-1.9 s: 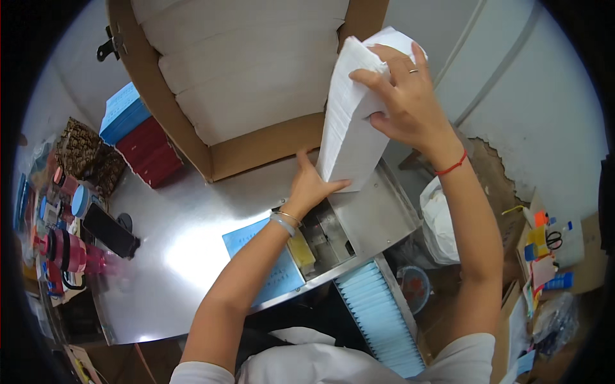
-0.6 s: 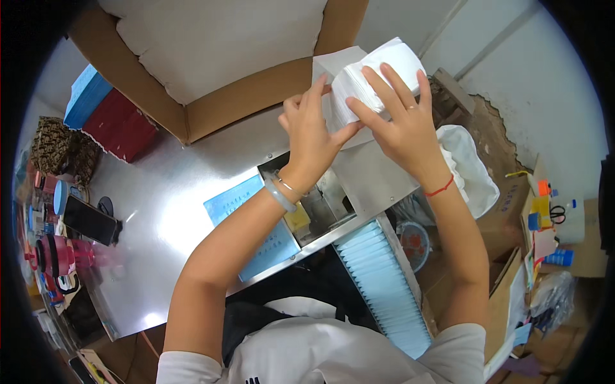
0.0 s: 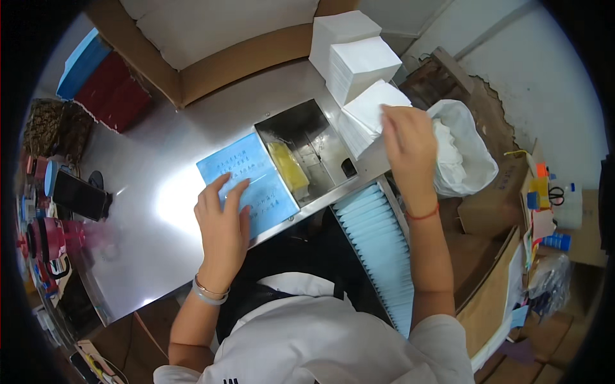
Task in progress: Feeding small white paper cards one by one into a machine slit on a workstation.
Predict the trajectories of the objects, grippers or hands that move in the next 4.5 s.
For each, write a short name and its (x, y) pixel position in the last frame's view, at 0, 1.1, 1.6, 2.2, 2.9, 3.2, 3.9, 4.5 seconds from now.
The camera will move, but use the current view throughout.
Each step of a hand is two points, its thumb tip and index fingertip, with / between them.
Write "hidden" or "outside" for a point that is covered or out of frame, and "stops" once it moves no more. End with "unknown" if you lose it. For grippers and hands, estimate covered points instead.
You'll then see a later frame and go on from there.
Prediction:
blue printed pouch: (250, 184) (254, 179) (257, 185) (261, 189) (299, 146) (310, 158) hidden hidden
blue printed pouch: hidden hidden hidden hidden (240, 178) (260, 186) (252, 181) (259, 187)
folded white paper: hidden (256, 221) (244, 161) (252, 164) hidden hidden hidden hidden
folded white paper: hidden hidden (355, 128) (348, 112) hidden hidden hidden hidden
folded white paper: hidden hidden hidden hidden (351, 121) (369, 121) (238, 164) (238, 160)
left hand: (244, 210)/(253, 182) (246, 223)/(240, 190) (264, 211)/(256, 185) (265, 202)/(249, 192) (310, 153)/(299, 148) (265, 198)/(263, 180) (250, 220)/(251, 192) (263, 211)/(244, 195)
right hand: (383, 128)/(383, 111) (264, 218)/(252, 212) (365, 130)/(369, 118) (328, 126)/(336, 117) (361, 126)/(365, 116) (373, 131)/(369, 115) (342, 129)/(346, 116) (294, 143)/(298, 132)

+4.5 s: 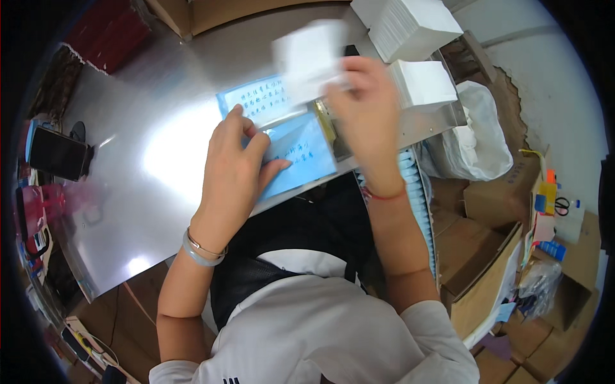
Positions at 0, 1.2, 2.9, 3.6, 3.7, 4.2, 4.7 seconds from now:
blue printed pouch: (279, 136) (362, 103) hidden hidden hidden hidden hidden
blue printed pouch: hidden (257, 119) (327, 107) hidden hidden hidden hidden
blue printed pouch: hidden hidden (245, 122) (261, 130) (263, 127) (270, 130) (273, 139)
folded white paper: hidden hidden (405, 91) (248, 106) (246, 103) (256, 101) hidden
folded white paper: hidden hidden hidden hidden hidden (407, 93) (264, 140)
left hand: (280, 165)/(258, 144) (241, 170)/(240, 137) (319, 125)/(322, 105) (250, 172)/(258, 140) (255, 170)/(261, 133) (271, 159)/(249, 144) (270, 146)/(252, 137)
right hand: (332, 88)/(338, 76) (262, 163)/(253, 149) (405, 102)/(406, 85) (323, 117)/(305, 101) (387, 94)/(385, 76) (405, 92)/(407, 86) (303, 124)/(289, 116)

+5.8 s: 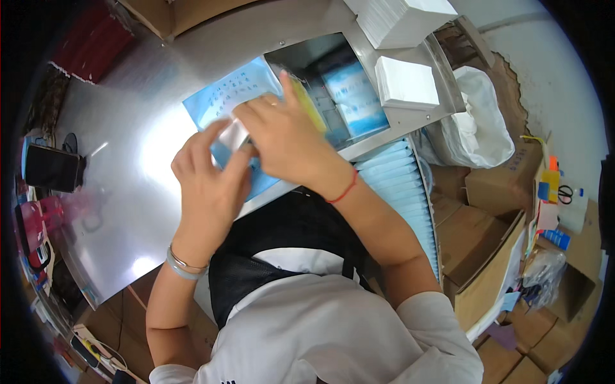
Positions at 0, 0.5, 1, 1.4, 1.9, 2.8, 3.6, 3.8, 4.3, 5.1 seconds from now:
blue printed pouch: (235, 108) (255, 122) (259, 146) (295, 89) (346, 99) hidden hidden hidden hidden hidden
blue printed pouch: hidden hidden hidden hidden (258, 135) (255, 126) (259, 128) (259, 129) (253, 131) (346, 93)
folded white paper: (234, 134) (237, 95) hidden hidden hidden hidden hidden hidden hidden hidden
folded white paper: hidden (390, 77) (244, 104) hidden hidden hidden hidden hidden hidden hidden
folded white paper: hidden hidden hidden hidden (365, 83) (236, 97) (244, 98) (244, 99) (238, 97) hidden
folded white paper: hidden hidden hidden hidden hidden (388, 84) (397, 85) (397, 87) (249, 136) hidden
left hand: (233, 169)/(240, 144) (255, 158)/(237, 145) (252, 153)/(233, 143) (300, 103)/(289, 97) (240, 170)/(243, 137) (251, 160)/(230, 147) (250, 151)/(240, 147) (250, 153)/(240, 147) (253, 151)/(237, 137) (244, 166)/(243, 133)
right hand: (262, 124)/(252, 107) (389, 83)/(396, 80) (273, 116)/(265, 108) (366, 68)/(370, 61) (369, 106)/(364, 80) (391, 87)/(393, 84) (391, 93)/(395, 86) (401, 88)/(406, 79) (288, 116)/(275, 111) (429, 82)/(443, 64)

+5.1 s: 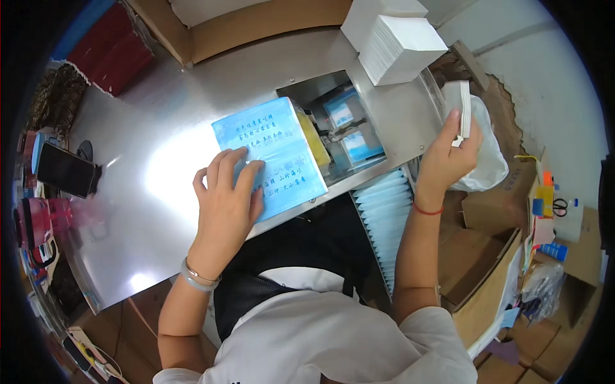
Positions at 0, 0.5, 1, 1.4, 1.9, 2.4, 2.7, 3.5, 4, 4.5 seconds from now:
stack of white paper sheets: (401, 50) (401, 50) (401, 50) (401, 50) (401, 50) (401, 50) (387, 73) (404, 96) stops
blue printed pouch: (271, 158) (245, 142) (265, 148) (277, 156) (282, 157) (278, 161) (296, 132) hidden hidden hidden
blue printed pouch: hidden hidden hidden hidden hidden hidden (295, 202) (267, 159) (270, 154) (274, 156)
folded white paper: (458, 110) (244, 166) (245, 124) (267, 130) (271, 130) (264, 129) hidden hidden hidden hidden
folded white paper: hidden hidden (393, 31) (388, 30) (441, 18) (288, 155) hidden hidden hidden hidden
folded white paper: hidden hidden hidden hidden hidden hidden hidden (306, 141) (252, 129) (262, 127)
left hand: (256, 191)/(257, 162) (254, 193)/(253, 164) (264, 185)/(253, 170) (275, 188)/(264, 181) (278, 182)/(265, 171) (278, 180)/(265, 164) (298, 144)/(292, 134) (257, 199)/(252, 165) (265, 196)/(267, 163) (276, 184)/(259, 168)
right hand: (422, 116)/(434, 99) (272, 145)/(254, 136) (396, 29)/(402, 29) (392, 31)/(400, 33) (408, 28)/(415, 23) (318, 126)/(307, 121) (382, 69)/(393, 45) (331, 158)/(310, 135) (391, 94)/(391, 86) (380, 72)/(388, 67)

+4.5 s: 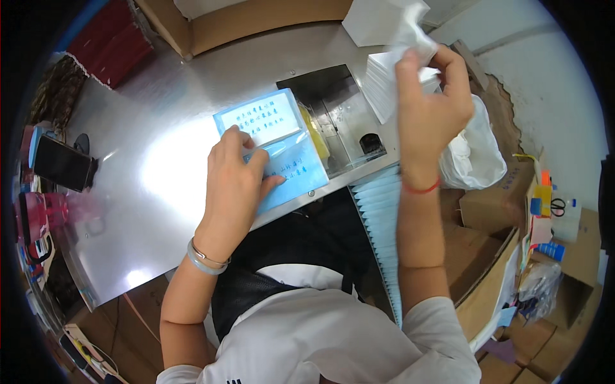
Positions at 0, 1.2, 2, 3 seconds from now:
blue printed pouch: (273, 149) (349, 123) hidden hidden
blue printed pouch: hidden (267, 135) (267, 143) (268, 156)
folded white paper: hidden (257, 191) (251, 121) (250, 122)
left hand: (275, 177)/(258, 161) (240, 187)/(240, 147) (257, 189)/(268, 156) (266, 168)/(249, 150)
right hand: (382, 66)/(390, 61) (273, 192)/(253, 182) (357, 97)/(352, 81) (309, 130)/(290, 124)

